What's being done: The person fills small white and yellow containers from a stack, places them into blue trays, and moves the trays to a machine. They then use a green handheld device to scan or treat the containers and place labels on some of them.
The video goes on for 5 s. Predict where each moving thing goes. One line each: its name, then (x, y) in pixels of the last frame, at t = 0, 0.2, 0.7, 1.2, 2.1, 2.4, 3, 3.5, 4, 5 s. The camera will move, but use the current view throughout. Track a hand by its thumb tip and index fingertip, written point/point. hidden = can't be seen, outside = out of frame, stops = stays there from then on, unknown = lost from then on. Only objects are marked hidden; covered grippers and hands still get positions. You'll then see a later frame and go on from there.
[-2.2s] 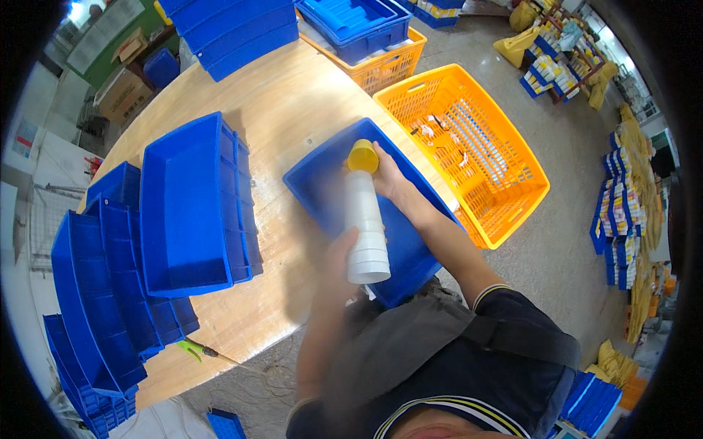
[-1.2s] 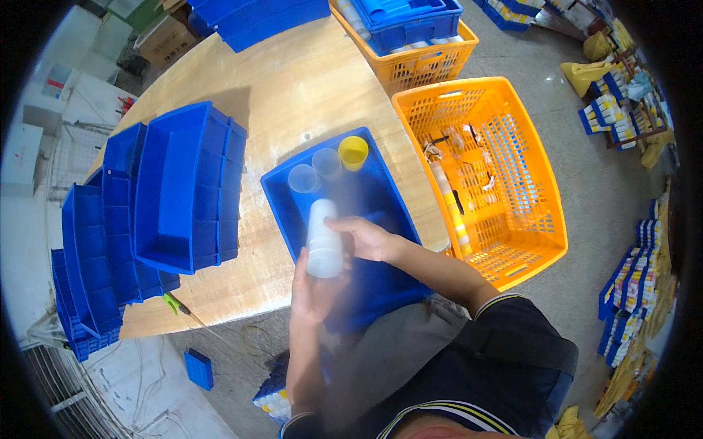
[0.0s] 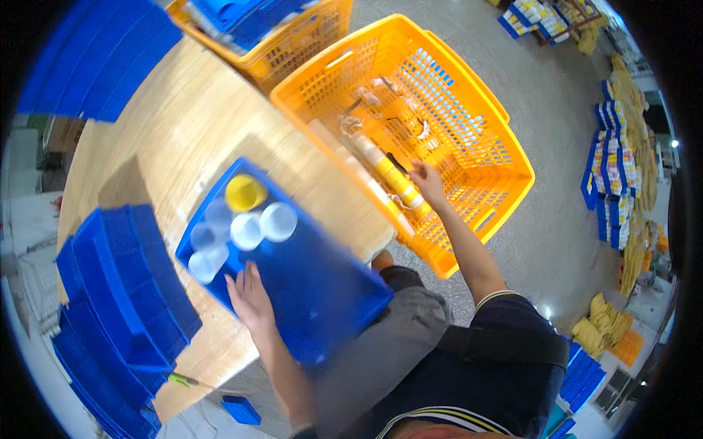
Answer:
long stack of yellow and white cups: (391, 176) (386, 176) (368, 151) (232, 349) (294, 389) (298, 384) (295, 379) (304, 378) (298, 391) (293, 390)
left hand: (224, 278)/(242, 269) (279, 286)/(275, 282) (269, 275)/(256, 269) (158, 309)/(183, 287) (235, 338)/(265, 327) (241, 335)/(271, 328) (251, 321)/(279, 308) (262, 315)/(298, 308) (262, 332)/(292, 320) (265, 362)/(293, 350)
right hand: (408, 179)/(410, 169) (412, 215)/(420, 205) (403, 198)/(409, 182) (321, 390)/(300, 378) (238, 297)/(240, 306) (237, 283)/(239, 292) (262, 259)/(266, 241) (281, 275)/(275, 285) (269, 308)/(266, 305) (290, 319)/(282, 293)

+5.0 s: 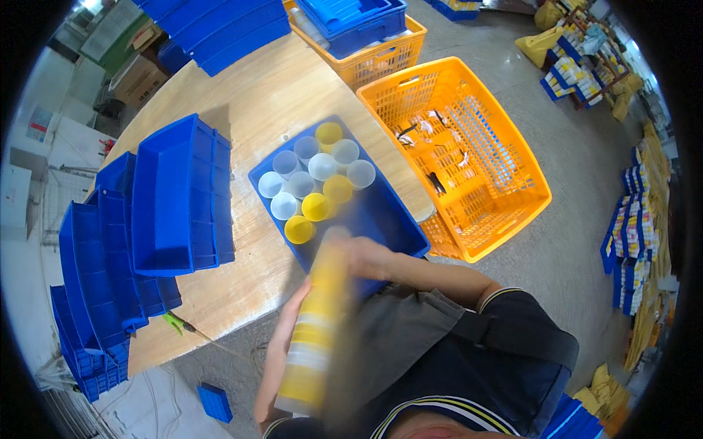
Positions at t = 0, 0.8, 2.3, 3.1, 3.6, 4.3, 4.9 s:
long stack of yellow and white cups: (315, 324) (311, 312) (347, 315) (282, 315) (360, 292) (350, 298) (333, 306)
left hand: (303, 275)/(330, 278) (292, 286)/(321, 294) (337, 301)/(354, 305) (286, 339)/(277, 310) (343, 306)/(345, 277) (318, 299)/(327, 279) (313, 301)/(320, 285)
right hand: (333, 257)/(330, 236) (322, 260)/(312, 257) (357, 255)/(343, 267) (336, 281)/(327, 278) (376, 280)/(367, 258) (380, 287)/(377, 258) (376, 295)/(368, 270)

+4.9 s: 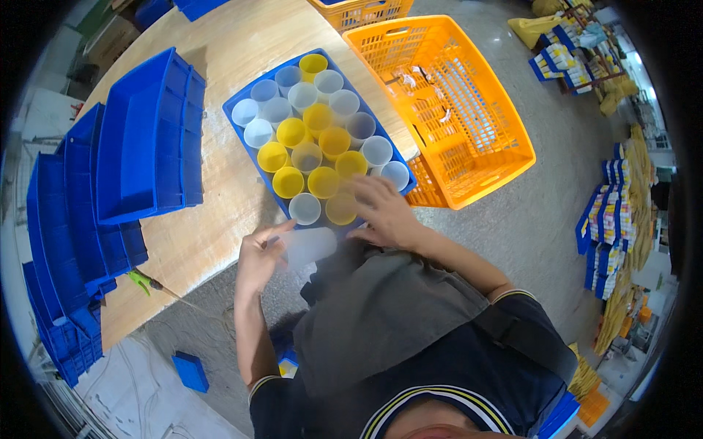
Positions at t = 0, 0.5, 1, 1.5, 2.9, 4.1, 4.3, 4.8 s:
blue plastic tray: (319, 146) (322, 138) (280, 231) (274, 369) outside hidden hidden hidden
yellow plastic cup: (313, 67) (312, 71) (242, 149) (222, 379) outside hidden hidden hidden
left hand: (288, 240)/(295, 220) (323, 213)/(290, 193) (333, 298)/(319, 289) (311, 369)/(311, 367) outside outside outside outside
right hand: (357, 233)/(350, 202) (363, 121)/(368, 102) (320, 194)/(317, 185) (270, 327)/(264, 319) (360, 410)/(357, 406) outside outside outside

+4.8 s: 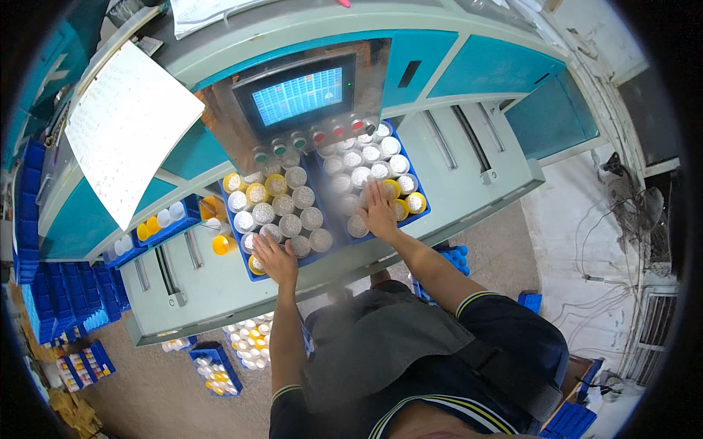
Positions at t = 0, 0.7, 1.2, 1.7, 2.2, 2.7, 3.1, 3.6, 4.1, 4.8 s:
blue tray of filled cups: (275, 217) (279, 229) stops
blue plastic tray: (376, 181) (378, 198) (380, 203) (382, 203) (375, 199) stops
bunch of filled white and yellow cups: (382, 201) (388, 223) stops
bunch of filled white cups: (362, 151) (363, 159) (365, 165) stops
left hand: (288, 242)/(266, 232) (297, 263)/(275, 253) (288, 268)/(259, 263) (286, 266)/(258, 262) unknown
right hand: (358, 209)/(368, 184) (367, 230)/(377, 205) (381, 217)/(385, 199) (385, 132)/(386, 139) (393, 137)/(390, 136) (386, 134)/(383, 134) (315, 227)/(311, 223) (300, 169)/(299, 166) (295, 169)/(296, 168) (292, 176)/(291, 173)

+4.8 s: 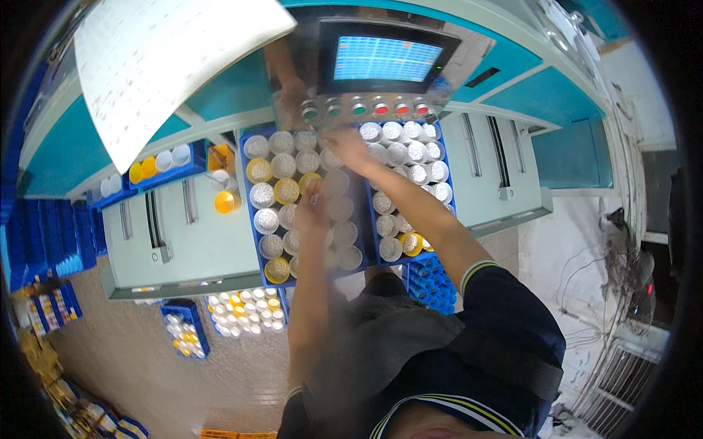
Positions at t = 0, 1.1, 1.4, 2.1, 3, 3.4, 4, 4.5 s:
bunch of filled white and yellow cups: (413, 223) (413, 223) (413, 223) (411, 223) (360, 244) (310, 243) (312, 238) (314, 246)
left hand: (303, 188)/(314, 181) (308, 161)/(315, 152) (291, 122)/(297, 113) (410, 236)/(402, 208) (349, 264)/(352, 229) (286, 262)/(275, 224) (238, 244)/(262, 246) (242, 257)/(265, 258)
right hand: (325, 143)/(324, 139) (324, 177)/(314, 165) (377, 187)/(371, 176) (428, 235)/(423, 205) (388, 257)/(382, 223) (341, 254)/(334, 217) (369, 222)/(361, 220) (375, 231)/(355, 238)

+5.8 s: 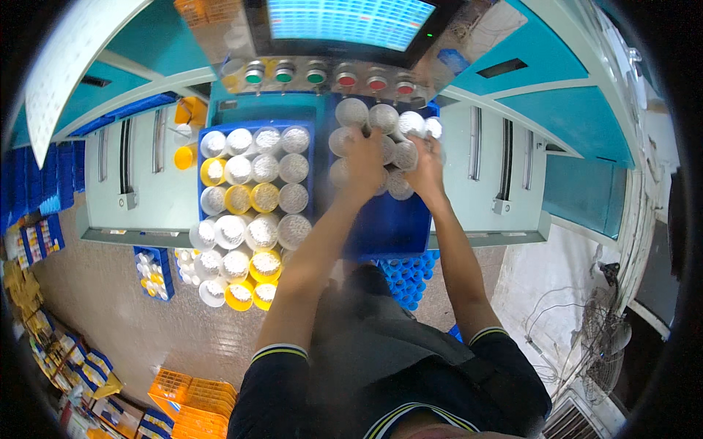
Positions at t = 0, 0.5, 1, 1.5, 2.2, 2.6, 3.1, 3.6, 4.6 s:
blue tray of filled cups: (255, 198) (255, 198) (255, 198) (255, 198) (277, 201) (269, 287) (292, 319) (306, 263) (301, 284)
bunch of filled white and yellow cups: (250, 263) (250, 263) (250, 263) (250, 263) (268, 254) (267, 336) (298, 343) (308, 282) (305, 298)
bunch of filled white cups: (384, 147) (268, 151) (259, 156) (244, 163) (266, 146) (254, 234) (293, 291) (309, 239) (299, 255)
left hand: (372, 163)/(376, 131) (248, 167)/(249, 131) (232, 181)/(233, 131) (201, 209)/(177, 180) (243, 290)/(252, 277) (252, 357)/(253, 337) (289, 363)/(289, 351) (293, 299)/(297, 289) (397, 363)/(400, 354)
right hand: (407, 170)/(409, 135) (308, 171)/(295, 131) (290, 185)/(287, 139) (277, 163)/(278, 121) (278, 103)/(274, 105) (253, 188)/(250, 180) (288, 259)/(290, 260) (303, 209)/(314, 209) (386, 169)/(391, 146)

